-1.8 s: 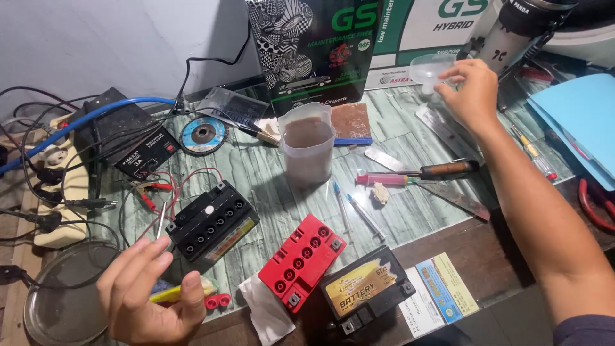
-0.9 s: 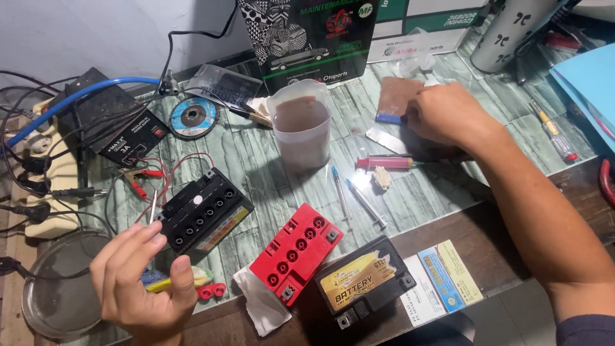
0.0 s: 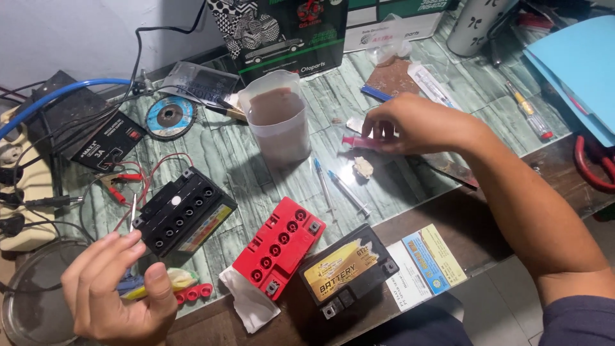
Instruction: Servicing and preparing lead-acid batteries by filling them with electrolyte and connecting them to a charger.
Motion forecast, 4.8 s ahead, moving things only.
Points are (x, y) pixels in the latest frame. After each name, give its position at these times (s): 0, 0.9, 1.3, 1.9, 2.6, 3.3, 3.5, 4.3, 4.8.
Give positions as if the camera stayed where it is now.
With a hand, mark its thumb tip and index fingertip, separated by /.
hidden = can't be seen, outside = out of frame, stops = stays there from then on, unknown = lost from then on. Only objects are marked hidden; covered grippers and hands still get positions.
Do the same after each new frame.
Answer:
red battery: (279, 248) (279, 248) (279, 248) (279, 248) (279, 248) (283, 245) (284, 246) (290, 242) (290, 237)
black battery with gold label: (348, 272) (348, 272) (348, 272) (348, 272) (348, 272) (348, 272) (351, 271) (388, 201) (379, 197)
wooden-handled screwdriver: (420, 142) (420, 142) (420, 142) (428, 129) (407, 112) (377, 126) stops
pink lighter: (369, 143) (437, 79) (451, 77) (450, 83) (450, 83) (450, 83) (450, 83) hidden hidden
left hand: (151, 262)/(139, 249) (143, 244)/(138, 238) (145, 247)/(136, 241) (145, 249)/(140, 243) (204, 249)/(170, 203) (294, 302)/(256, 228) (286, 291)/(254, 230) (278, 290)/(259, 235) (150, 238)/(74, 205)
right hand: (360, 150)/(371, 148) (453, 93)/(452, 88) (459, 93)/(463, 90) (424, 145)/(411, 131) (390, 152)/(387, 147) (383, 257)/(341, 226) (371, 304)/(322, 254) (405, 234)/(371, 177) (398, 233)/(362, 172)

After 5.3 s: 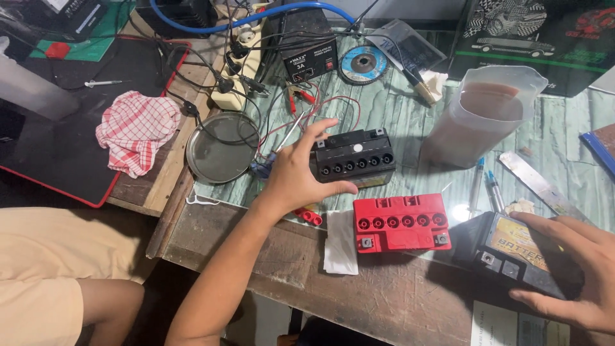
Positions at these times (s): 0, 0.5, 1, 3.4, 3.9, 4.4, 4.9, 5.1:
red six-cap sealing strip: (306, 214) (306, 214) (306, 214) (306, 214) (306, 214) (306, 209) (372, 196) (413, 199)
black power supply box: (306, 46) (299, 30) (301, 28) (308, 51) stops
left hand: (356, 192)/(336, 123) (342, 68)/(329, 23) (333, 63)/(329, 37) (322, 132)/(322, 127) (307, 130)/(308, 128) (301, 215)/(302, 203) (370, 208)/(365, 194) (395, 200)/(395, 196)

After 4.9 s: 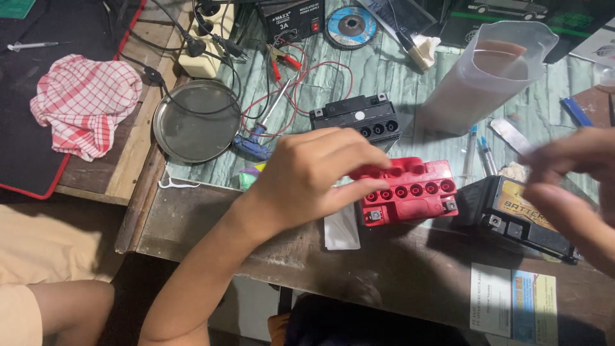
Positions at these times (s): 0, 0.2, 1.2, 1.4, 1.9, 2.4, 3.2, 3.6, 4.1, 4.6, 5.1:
red battery: (408, 195) (408, 195) (408, 195) (408, 195) (408, 195) (408, 195) (411, 191) (414, 191) (422, 191) stops
red six-cap sealing strip: (389, 169) (429, 172) (420, 183) (425, 181) (405, 187) (406, 187) (414, 187) (415, 189) (419, 189) stops
wooden-handled screwdriver: outside outside outside outside outside outside outside outside outside outside (567, 144)
left hand: (388, 182)/(382, 167) (415, 173)/(417, 168) (413, 195)/(403, 172) (411, 191)/(398, 176) (385, 184)/(373, 183) (383, 185)/(379, 185) (387, 198)/(389, 190) (389, 193)/(388, 190) (399, 190)/(394, 189) (397, 189)/(398, 188) (396, 192)/(405, 185)
right hand: (507, 182)/(502, 138) (460, 183)/(452, 156) (464, 191)/(469, 171) (468, 190)/(469, 169) (449, 202)/(435, 184) (449, 202)/(438, 190) (551, 61)/(529, 129) outside outside outside (507, 169)/(537, 135)

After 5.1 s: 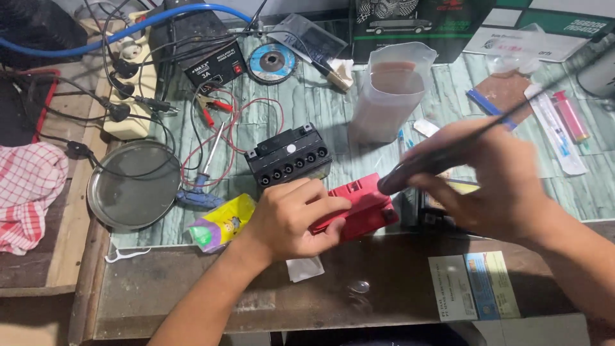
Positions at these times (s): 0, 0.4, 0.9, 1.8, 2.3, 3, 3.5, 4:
red battery: (357, 209) (358, 210) (357, 211) (346, 220) (342, 216) (337, 222) stops
red six-cap sealing strip: (357, 204) (358, 206) (356, 206) (347, 213) (345, 210) (340, 215) stops
wooden-handled screwdriver: (461, 144) (455, 163) (508, 127) (434, 151) (477, 168) (431, 168) (448, 180) (433, 175)
left hand: (339, 213)/(345, 205) (338, 213)/(348, 208) (340, 217)/(335, 208) (336, 219)/(316, 222) (338, 219)/(321, 220) (301, 192)/(299, 203) (280, 189)/(283, 202) (278, 185)/(281, 198)
right hand: (421, 176)/(434, 143) (409, 193)/(409, 169) (506, 144)/(535, 123) (424, 133)/(436, 171) (439, 146)/(458, 194) (379, 161)/(408, 199) (404, 153)/(430, 202) (381, 158)/(414, 205)

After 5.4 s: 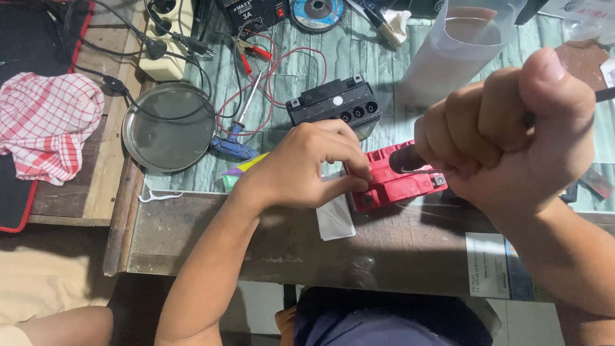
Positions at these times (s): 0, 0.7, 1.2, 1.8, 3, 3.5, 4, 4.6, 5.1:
red battery: (396, 178) (402, 178) (409, 180) (392, 188) (377, 189) (415, 178) (420, 174) (416, 183) (406, 189)
red six-cap sealing strip: (394, 172) (400, 171) (405, 173) (385, 177) hidden (414, 175) (418, 171) (415, 179) (402, 186)
wooden-handled screwdriver: (509, 123) (435, 149) (436, 151) (394, 175) (368, 181) (402, 217) (430, 234) (534, 173) (552, 162)
left hand: (373, 188)/(373, 182) (368, 176)/(368, 176) (371, 189)/(373, 182) (358, 199)/(364, 178) (361, 220)/(365, 187) (380, 223)/(361, 198) (376, 201)/(375, 188) (382, 197)/(381, 187) (369, 196)/(366, 157)
right hand: (541, 63)/(517, 145) (418, 181)/(411, 159) (425, 176)/(422, 162) (380, 189)/(373, 160) (383, 185)/(387, 183) (404, 198)/(403, 205) (400, 220)/(385, 193) (463, 172)/(452, 168) (492, 144)/(495, 199)

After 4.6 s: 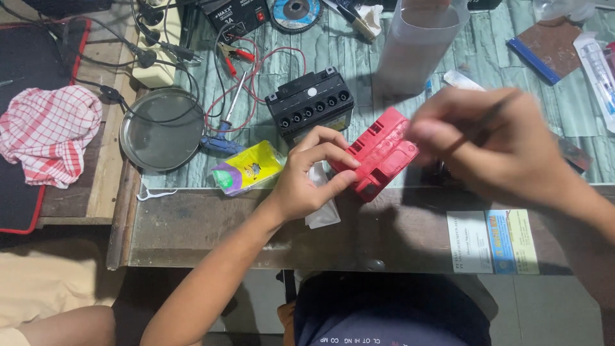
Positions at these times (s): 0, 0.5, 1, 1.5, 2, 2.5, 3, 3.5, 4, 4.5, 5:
red battery: (380, 154) (372, 159) (374, 157) (374, 154) (377, 159) (375, 156) (376, 152) (379, 156) (375, 155) (375, 157) (367, 162)
red six-cap sealing strip: (381, 152) (370, 158) (373, 155) (376, 152) (380, 156) (378, 153) (380, 147) (384, 150) (378, 151) (378, 154) (366, 160)
wooden-handled screwdriver: (476, 130) (469, 109) (394, 149) (494, 113) (472, 88) (463, 82) (516, 55) (505, 40) (459, 92) (505, 97) (424, 100)
left hand: (355, 173)/(355, 164) (341, 172)/(340, 137) (313, 151)/(335, 131) (358, 178)/(350, 126) (359, 174)/(354, 118) (358, 173)/(356, 121) (357, 174)/(355, 120) (356, 174)/(357, 121) (359, 176)/(356, 118) (370, 194)/(354, 117) (373, 215)/(349, 112)
right hand: (414, 135)/(407, 134) (410, 95)/(436, 153) (358, 137)/(394, 171) (428, 95)/(442, 155) (415, 70)/(440, 134) (434, 75)/(411, 131) (441, 42)/(463, 108) (462, 18)/(469, 80) (437, 79)/(442, 130) (467, 58)/(484, 126) (378, 97)/(407, 145)

